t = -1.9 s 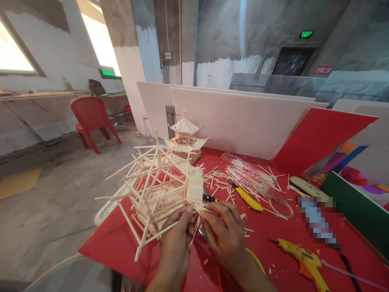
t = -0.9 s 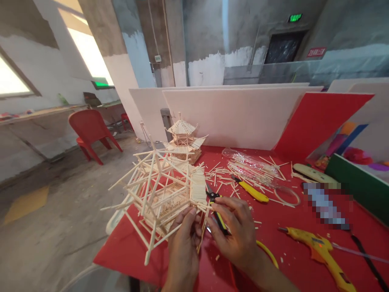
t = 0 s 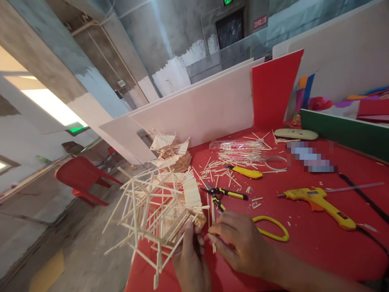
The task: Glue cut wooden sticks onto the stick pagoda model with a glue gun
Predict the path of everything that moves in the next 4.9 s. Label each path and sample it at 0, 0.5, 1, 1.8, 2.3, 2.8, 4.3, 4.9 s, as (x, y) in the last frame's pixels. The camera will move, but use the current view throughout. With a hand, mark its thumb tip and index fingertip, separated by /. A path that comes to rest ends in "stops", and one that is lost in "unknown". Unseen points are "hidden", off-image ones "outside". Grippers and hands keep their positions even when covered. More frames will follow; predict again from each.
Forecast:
short wooden stick: hidden hidden hidden hidden hidden (245, 224) (230, 236) (212, 260)
left hand: (193, 222)/(194, 229) (183, 236)/(184, 244) (189, 229)/(187, 233) (189, 229)/(188, 234) (189, 242)/(195, 244) (215, 236)/(224, 262) (226, 235)/(227, 235) (205, 255)/(206, 259)
right hand: (214, 237)/(210, 236) (211, 243)/(205, 242) (213, 234)/(208, 235) (197, 238)/(204, 242) (210, 239)/(208, 239) (246, 219)/(244, 221) (235, 240)/(232, 245) (218, 267)/(228, 285)

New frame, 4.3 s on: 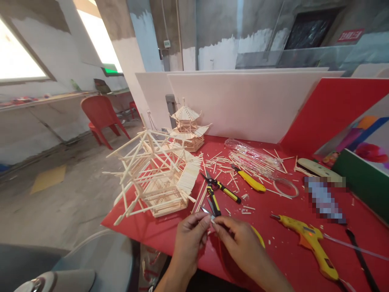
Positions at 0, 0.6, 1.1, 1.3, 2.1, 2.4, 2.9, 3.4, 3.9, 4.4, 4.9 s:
short wooden stick: (213, 219) (190, 228) (182, 222) (182, 222) (201, 221) (207, 220) hidden hidden hidden hidden hidden
left hand: (211, 216)/(210, 217) (187, 220)/(184, 224) (179, 222)/(182, 220) (181, 224)/(184, 226) (204, 225)/(205, 223) (209, 223)/(209, 228) (209, 230)/(212, 242) (222, 214)/(219, 219) (225, 217)/(227, 223) (220, 214)/(224, 215) (226, 217)/(226, 221)
right hand: (216, 224)/(210, 227) (193, 235)/(195, 252) (187, 234)/(185, 240) (186, 233)/(184, 240) (211, 217)/(205, 212) (210, 216)/(206, 220) (233, 201)/(231, 208) (222, 215)/(215, 216) (228, 219)/(223, 223) (263, 205)/(257, 209) (247, 212)/(246, 212)

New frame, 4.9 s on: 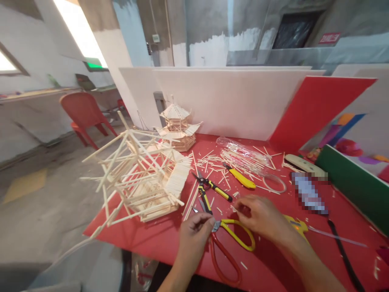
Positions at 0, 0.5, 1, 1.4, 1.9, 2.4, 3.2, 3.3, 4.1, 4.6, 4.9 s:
scissors with red and yellow handles: (221, 231) (221, 231) (221, 231) (221, 231) (221, 231) (219, 234) (229, 247) (231, 250) (235, 245) (231, 205) (233, 213)
short wooden stick: (235, 209) (185, 234) (164, 226) (171, 221) (189, 219) (192, 224) (197, 226) (195, 225) (200, 222) (198, 216) (203, 218)
left hand: (216, 219)/(216, 223) (182, 226)/(182, 233) (161, 220)/(161, 228) (174, 225)/(174, 223) (194, 224)/(191, 226) (196, 226)/(193, 231) (201, 228)/(200, 234) (199, 228)/(198, 233) (203, 225)/(202, 230) (203, 219)/(202, 227) (205, 222)/(205, 219)
right hand: (237, 211)/(236, 211) (190, 241)/(188, 244) (167, 233)/(165, 233) (207, 229)/(206, 226) (224, 246)/(222, 223) (238, 236)/(219, 219) (238, 243)/(222, 230) (238, 252)/(224, 231) (228, 237)/(224, 234) (228, 212)/(227, 202) (235, 179)/(238, 173)

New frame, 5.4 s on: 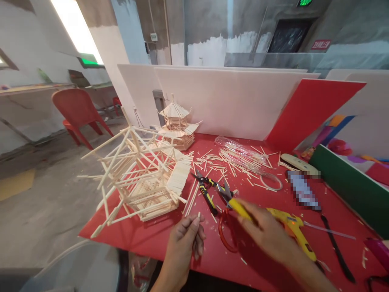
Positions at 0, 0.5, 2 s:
yellow utility knife: (241, 210) (219, 233) (214, 234)
short wooden stick: (199, 216) (197, 224) (192, 224)
left hand: (201, 217)/(203, 224) (200, 228)/(199, 229) (194, 228)/(195, 235)
right hand: (239, 211)/(233, 197) (222, 241)/(213, 223) (216, 241)/(206, 228)

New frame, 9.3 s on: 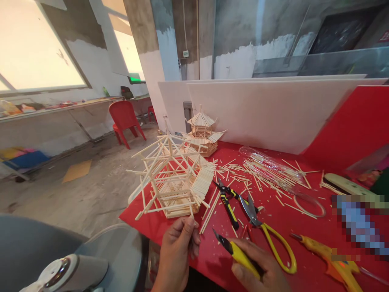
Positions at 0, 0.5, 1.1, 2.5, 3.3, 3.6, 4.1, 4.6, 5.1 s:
yellow utility knife: (239, 255) (241, 235) (249, 264) (252, 254) (248, 247) (248, 247) (245, 251) stops
short wooden stick: (191, 213) (224, 257) (228, 240) (229, 232) (229, 227) (229, 227) (227, 229) stops
left hand: (195, 217)/(198, 229) (229, 266)/(226, 279) (232, 248)/(233, 259) (235, 243)/(233, 253) (233, 238)/(233, 247) (234, 240)/(234, 246) (232, 241)/(232, 242) (230, 237)/(226, 246) (231, 239)/(229, 246)
right hand: (232, 263)/(227, 244) (224, 244)/(224, 234) (251, 270)/(243, 268) (253, 257)/(246, 259) (252, 257)/(247, 239) (253, 255)/(245, 239) (247, 255)/(241, 244) (248, 258)/(243, 241) (249, 263)/(246, 239)

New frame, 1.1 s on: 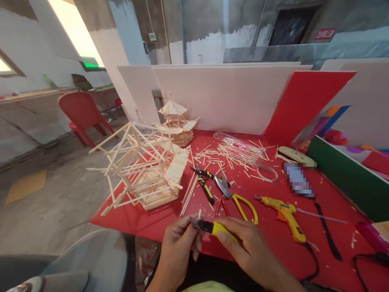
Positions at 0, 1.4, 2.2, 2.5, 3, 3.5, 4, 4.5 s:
yellow utility knife: (218, 230) (221, 222) (219, 217) (219, 217) (217, 221) stops
short wooden stick: (199, 215) (201, 209) stops
left hand: (202, 220)/(205, 230) (206, 216)/(206, 225) (204, 213)/(205, 220) (206, 214)/(207, 219) (205, 215)/(206, 217) (202, 213)/(200, 222) (202, 214)/(202, 221) (203, 213)/(203, 216)
right hand: (218, 233)/(213, 235) (221, 223)/(217, 227) (222, 224)/(218, 211) (222, 222)/(216, 212) (219, 224)/(215, 217) (219, 226)/(216, 214) (220, 229)/(216, 211) (221, 226)/(214, 215)

